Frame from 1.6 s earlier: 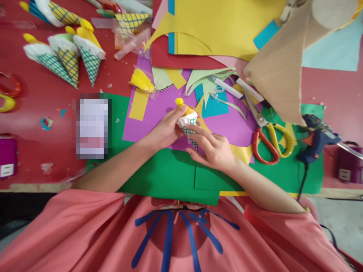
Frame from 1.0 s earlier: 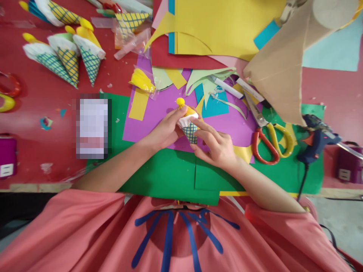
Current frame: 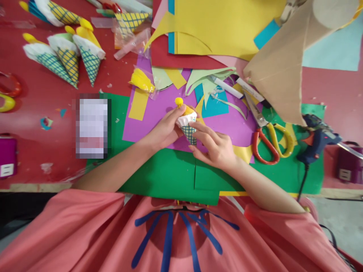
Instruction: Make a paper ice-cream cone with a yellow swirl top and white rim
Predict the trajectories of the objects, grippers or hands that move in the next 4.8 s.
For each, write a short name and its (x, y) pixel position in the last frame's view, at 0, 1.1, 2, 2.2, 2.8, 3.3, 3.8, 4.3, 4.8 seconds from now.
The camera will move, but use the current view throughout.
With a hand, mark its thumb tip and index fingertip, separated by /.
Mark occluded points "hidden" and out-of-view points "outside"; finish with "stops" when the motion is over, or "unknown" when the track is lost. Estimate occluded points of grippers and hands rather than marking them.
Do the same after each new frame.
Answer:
left hand: (185, 99)/(194, 112) (186, 108)/(192, 107) (190, 106)/(193, 111) (190, 107)/(193, 111) (190, 113)/(190, 110) (190, 111)/(191, 110) (191, 112)/(191, 110) (184, 106)/(189, 107) (176, 107)/(183, 92)
right hand: (189, 145)/(192, 136) (192, 140)/(198, 137) (189, 146)/(188, 138) (189, 146)/(189, 139) (188, 148)/(189, 142) (192, 146)/(193, 140) (190, 145)/(191, 139) (196, 141)/(199, 138) (197, 131)/(207, 127)

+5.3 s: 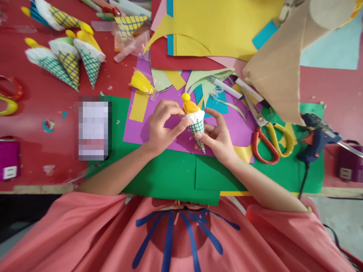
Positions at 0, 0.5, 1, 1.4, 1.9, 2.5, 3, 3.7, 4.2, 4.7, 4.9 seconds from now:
left hand: (189, 120)/(184, 116) (184, 118)/(184, 109) (187, 116)/(194, 111) (190, 118)/(193, 114) (191, 120)/(194, 111) (190, 123)/(198, 110) (191, 123)/(195, 112) (192, 124)/(197, 111) (193, 125)/(198, 106) (192, 126)/(198, 111) (189, 128)/(198, 110)
right hand: (193, 135)/(204, 112) (195, 136)/(199, 111) (191, 138)/(197, 111) (196, 133)/(199, 111) (194, 137)/(194, 111) (192, 139)/(197, 111) (197, 132)/(195, 116) (193, 136)/(194, 116) (189, 141)/(195, 116) (195, 135)/(198, 113) (193, 138)/(198, 113)

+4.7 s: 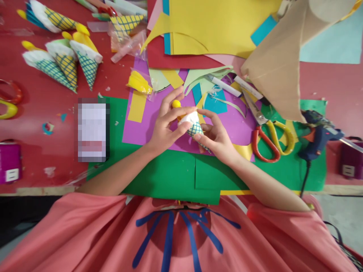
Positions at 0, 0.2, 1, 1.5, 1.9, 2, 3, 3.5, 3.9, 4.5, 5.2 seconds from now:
paper ice-cream cone with green grid and yellow swirl: (192, 124) (192, 124) (194, 121) (194, 122) (194, 122) (194, 123) (198, 120) (200, 118) (201, 117) (202, 116) (193, 124)
left hand: (190, 126)/(196, 110) (186, 128)/(196, 109) (185, 117)/(180, 116) (189, 118)/(183, 118) (189, 118)/(182, 121) (189, 118)/(181, 120) (186, 130)/(191, 109) (189, 136)/(194, 112) (192, 138)/(200, 114) (188, 144)/(192, 111) (188, 123)/(188, 96)
right hand: (193, 135)/(196, 112) (192, 138)/(196, 113) (191, 135)/(201, 112) (191, 137)/(197, 107) (189, 138)/(196, 110) (189, 138)/(196, 110) (193, 130)/(200, 108) (194, 130)/(201, 107) (195, 129)/(203, 105) (201, 125)/(205, 105) (190, 140)/(199, 111)

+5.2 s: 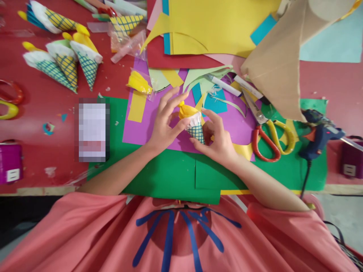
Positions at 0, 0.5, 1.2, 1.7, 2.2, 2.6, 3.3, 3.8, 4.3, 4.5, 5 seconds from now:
paper ice-cream cone with green grid and yellow swirl: (193, 123) (192, 123) (192, 120) (191, 120) (189, 116) (184, 111) (198, 125) (178, 97) (199, 108) (201, 107) (205, 112)
left hand: (188, 123)/(188, 95) (185, 125)/(181, 94) (189, 128)/(181, 89) (190, 133)/(177, 89) (191, 127)/(184, 98) (175, 97)/(194, 108) (191, 118)/(206, 126) (175, 91)/(191, 109) (191, 122)/(190, 114) (190, 123)/(190, 111) (195, 129)/(192, 112)
right hand: (190, 140)/(199, 110) (194, 131)/(193, 112) (196, 131)/(200, 110) (199, 128)/(195, 111) (192, 135)/(198, 115) (208, 121)/(205, 116) (207, 124)/(196, 117) (214, 112)/(201, 106) (206, 126)/(206, 101) (216, 124)/(221, 89) (216, 116)/(215, 93)

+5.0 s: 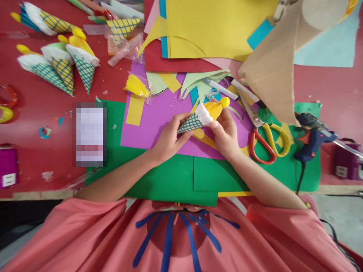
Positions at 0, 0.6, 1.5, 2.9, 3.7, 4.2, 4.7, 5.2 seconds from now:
paper ice-cream cone with green grid and yellow swirl: (202, 116) (202, 113) (201, 120) (200, 122) (201, 114) (198, 113) (192, 109) (182, 103)
left hand: (193, 133)/(189, 116) (198, 141)/(188, 121) (190, 147)/(185, 111) (191, 147)/(189, 114) (192, 150)/(191, 116) (193, 133)/(182, 98) (177, 110)/(185, 106) (184, 113)/(183, 108)
right hand: (212, 122)/(212, 98) (204, 126)/(195, 117) (200, 127)/(192, 119) (196, 132)/(197, 115) (201, 129)/(204, 100) (192, 141)/(206, 102) (191, 142)/(205, 102) (207, 128)/(215, 135)

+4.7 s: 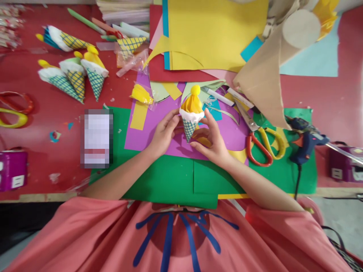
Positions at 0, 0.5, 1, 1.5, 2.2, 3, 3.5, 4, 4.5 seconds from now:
paper ice-cream cone with green grid and yellow swirl: (192, 115) (183, 109) (165, 96) (99, 75) (95, 79) stops
paper ice-cream cone with green grid and yellow swirl: (95, 71) (95, 71) (95, 71) (87, 58) stops
pale green fan-shaped paper: (159, 91) (159, 91) (159, 91) (159, 91) (159, 91) (159, 91) (152, 88) (178, 105) (187, 135)
small plastic bag of yellow material: (142, 95) (142, 95) (142, 95) (142, 95) (142, 95) (142, 95) (126, 91) stops
short yellow paper strip: (172, 90) (172, 90) (172, 90) (172, 90) (172, 90) (172, 90) (172, 90) (170, 96) (170, 101)
left hand: (178, 115)/(186, 111) (184, 118)/(184, 113) (161, 101)/(159, 101) (116, 91)/(85, 67) (92, 88)/(68, 53) (184, 141)/(192, 130) (162, 115)/(161, 101) (174, 127)/(179, 126) (174, 127)/(172, 119)
right hand: (191, 145)/(203, 108) (206, 131)/(213, 138) (204, 129)/(211, 138) (203, 135)/(212, 141) (204, 138)/(213, 143) (201, 106)/(192, 101) (180, 129)/(171, 122) (202, 144)/(194, 136) (201, 128)/(201, 126)

